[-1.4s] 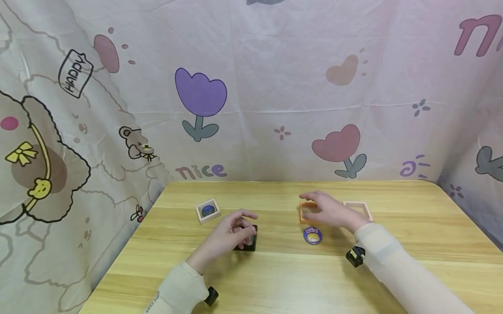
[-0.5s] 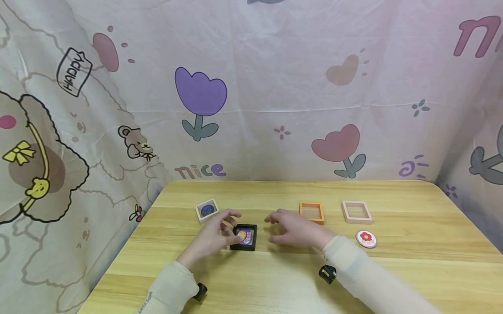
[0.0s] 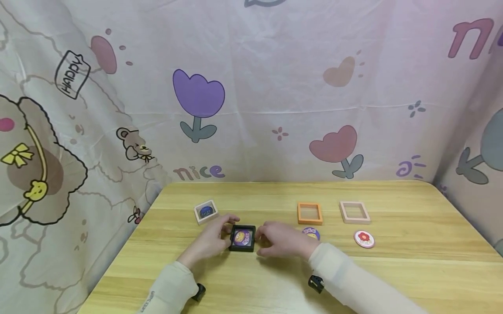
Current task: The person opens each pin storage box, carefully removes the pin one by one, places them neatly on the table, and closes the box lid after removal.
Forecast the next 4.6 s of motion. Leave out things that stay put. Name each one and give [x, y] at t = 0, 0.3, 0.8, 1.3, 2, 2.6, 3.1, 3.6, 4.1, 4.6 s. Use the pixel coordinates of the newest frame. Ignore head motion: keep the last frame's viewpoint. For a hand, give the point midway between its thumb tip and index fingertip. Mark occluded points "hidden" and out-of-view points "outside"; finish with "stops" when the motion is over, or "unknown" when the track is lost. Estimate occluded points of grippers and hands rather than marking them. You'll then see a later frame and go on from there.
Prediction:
black square pin box: [243, 238] [243, 239] [247, 241] [251, 245] [255, 249] [262, 236] [267, 231] [270, 233] [273, 236] [278, 242]
round purple cartoon pin: [242, 238] [243, 239] [247, 241] [250, 245] [255, 250] [262, 236] [268, 231] [270, 233] [273, 238] [277, 244]
left hand: [228, 234] [227, 238] [233, 242] [240, 246] [245, 251] [247, 236] [253, 231] [258, 234] [262, 238] [267, 245]
right hand: [253, 250] [253, 251] [252, 251] [251, 256] [254, 257] [262, 241] [267, 237] [269, 238] [269, 241] [273, 249]

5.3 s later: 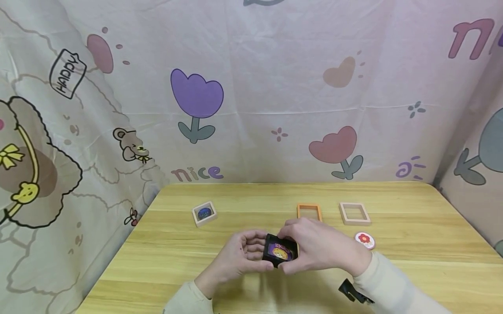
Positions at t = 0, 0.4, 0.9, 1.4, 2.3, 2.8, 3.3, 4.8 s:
black square pin box: [280, 250] [280, 257] [276, 248] [271, 238] [268, 231] [269, 230] [270, 229] [258, 238]
round purple cartoon pin: [280, 252] [276, 258] [276, 247] [271, 238] [268, 233] [269, 233] [269, 235] [258, 246]
left hand: [269, 254] [269, 256] [264, 248] [257, 240] [255, 234] [257, 236] [256, 238] [247, 230]
right hand: [278, 260] [280, 260] [273, 253] [267, 243] [269, 225] [271, 218] [272, 214] [262, 227]

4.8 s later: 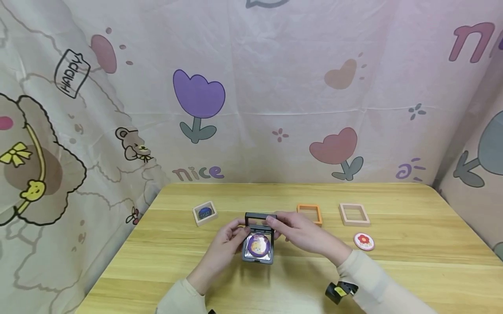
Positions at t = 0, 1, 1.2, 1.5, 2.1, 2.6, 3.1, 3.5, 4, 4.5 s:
black square pin box: [259, 238] [251, 228] [251, 227] [252, 227] [253, 227] [249, 225] [237, 221] [239, 221] [242, 223] [244, 225]
round purple cartoon pin: [258, 245] [252, 236] [252, 235] [254, 236] [254, 237] [257, 235] [268, 233] [269, 238] stops
left hand: [248, 230] [236, 223] [236, 222] [237, 223] [237, 224] [233, 222] [221, 218] [223, 218] [226, 220] [229, 221]
right hand: [262, 227] [254, 241] [249, 240] [244, 241] [244, 239] [246, 237] [257, 235] [259, 241] stops

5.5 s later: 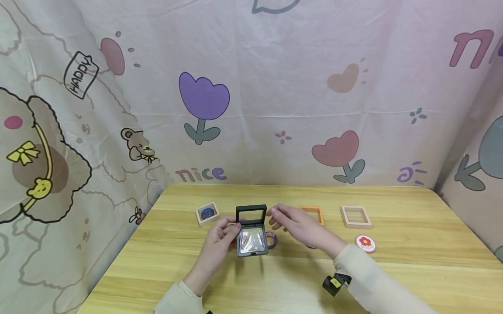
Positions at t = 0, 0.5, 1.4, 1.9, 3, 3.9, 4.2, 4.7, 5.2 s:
black square pin box: [251, 230] [256, 237] [270, 232] [271, 234] [269, 238] [273, 231] [274, 229] [269, 225] [265, 215]
left hand: [237, 226] [244, 230] [254, 242] [256, 243] [253, 238] [258, 230] [259, 229] [255, 227] [249, 230]
right hand: [264, 216] [265, 220] [276, 215] [280, 221] [272, 241] [277, 230] [276, 232] [271, 229] [267, 219]

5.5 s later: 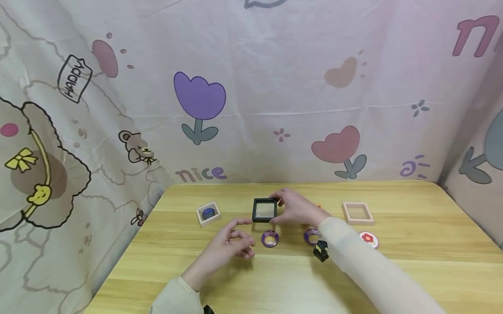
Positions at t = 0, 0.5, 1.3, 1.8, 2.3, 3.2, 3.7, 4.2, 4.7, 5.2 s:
left hand: [247, 233] [247, 237] [251, 237] [250, 240] [240, 233] [197, 207] [190, 216] [191, 217] [195, 224] [194, 228]
right hand: [266, 213] [267, 215] [270, 215] [270, 216] [265, 211] [234, 220] [219, 227] [209, 227] [209, 231] [209, 236]

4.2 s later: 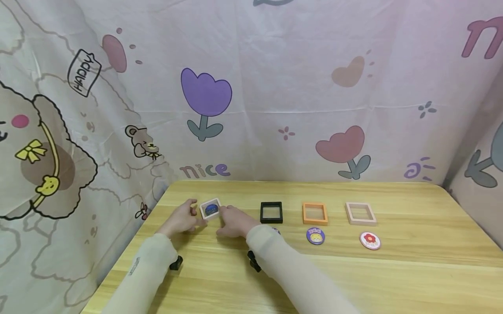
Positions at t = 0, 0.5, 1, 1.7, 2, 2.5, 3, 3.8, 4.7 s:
pale pink square pin box: [211, 209] [210, 211] [210, 216] [214, 222] [220, 222] [244, 232] [267, 241] [279, 247] [282, 251]
round dark blue pin: [211, 209] [211, 211] [210, 216] [214, 221] [219, 221] [244, 232] [266, 242] [279, 248] [284, 247]
left hand: [194, 213] [198, 220] [198, 224] [200, 225] [206, 224] [230, 235] [252, 243] [265, 250] [268, 251]
right hand: [212, 223] [212, 227] [212, 233] [217, 231] [225, 233] [247, 237] [261, 248] [274, 256] [278, 250]

